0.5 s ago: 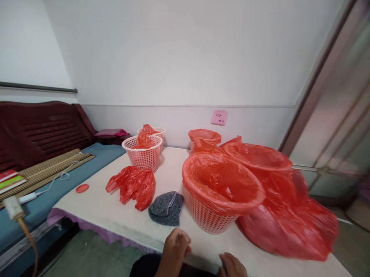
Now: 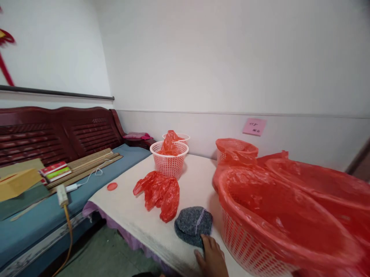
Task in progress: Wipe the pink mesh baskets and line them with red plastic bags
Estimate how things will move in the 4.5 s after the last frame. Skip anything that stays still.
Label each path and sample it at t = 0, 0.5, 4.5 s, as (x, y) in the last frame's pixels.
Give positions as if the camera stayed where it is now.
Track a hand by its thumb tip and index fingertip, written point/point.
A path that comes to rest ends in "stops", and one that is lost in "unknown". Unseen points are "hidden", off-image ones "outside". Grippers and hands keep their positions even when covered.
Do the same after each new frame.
pink mesh basket: (169, 160) (169, 160) (175, 183)
bulging red plastic bag: (169, 146) (169, 146) (174, 174)
right hand: (201, 249)/(201, 234) (205, 233)/(200, 229) (208, 234)/(205, 232)

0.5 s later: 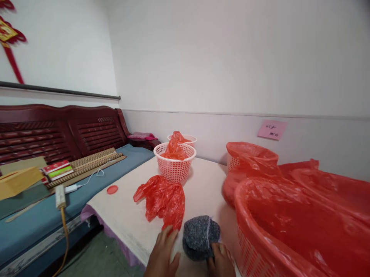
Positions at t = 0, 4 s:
pink mesh basket: (175, 163) (180, 192)
bulging red plastic bag: (175, 148) (179, 180)
left hand: (174, 253)/(178, 231) (154, 194)/(153, 188)
right hand: (215, 256)/(209, 249) (219, 258)/(216, 255)

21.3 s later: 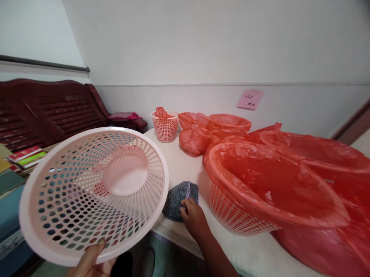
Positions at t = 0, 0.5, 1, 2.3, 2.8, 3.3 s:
pink mesh basket: (101, 189) (103, 188) (106, 188) (167, 170) stops
grey cleaning cloth: (180, 199) (187, 194) (194, 184) (194, 223) (190, 253) (168, 231)
right hand: (183, 208)/(181, 205) (192, 196)/(188, 193) (197, 195)/(194, 189) (204, 197)/(197, 195) (190, 216)/(187, 219) (193, 225)/(179, 217)

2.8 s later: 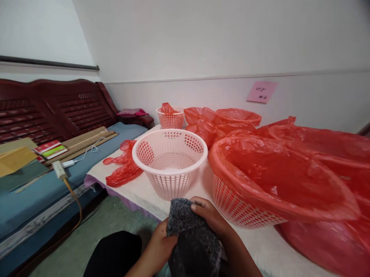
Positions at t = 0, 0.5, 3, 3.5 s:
pink mesh basket: (171, 162) (171, 162) hidden (156, 198)
grey cleaning cloth: (191, 237) (170, 217) hidden hidden
left hand: (182, 234)/(186, 225) (162, 211)/(159, 205) unknown
right hand: (191, 204)/(189, 208) (193, 211)/(181, 204) unknown

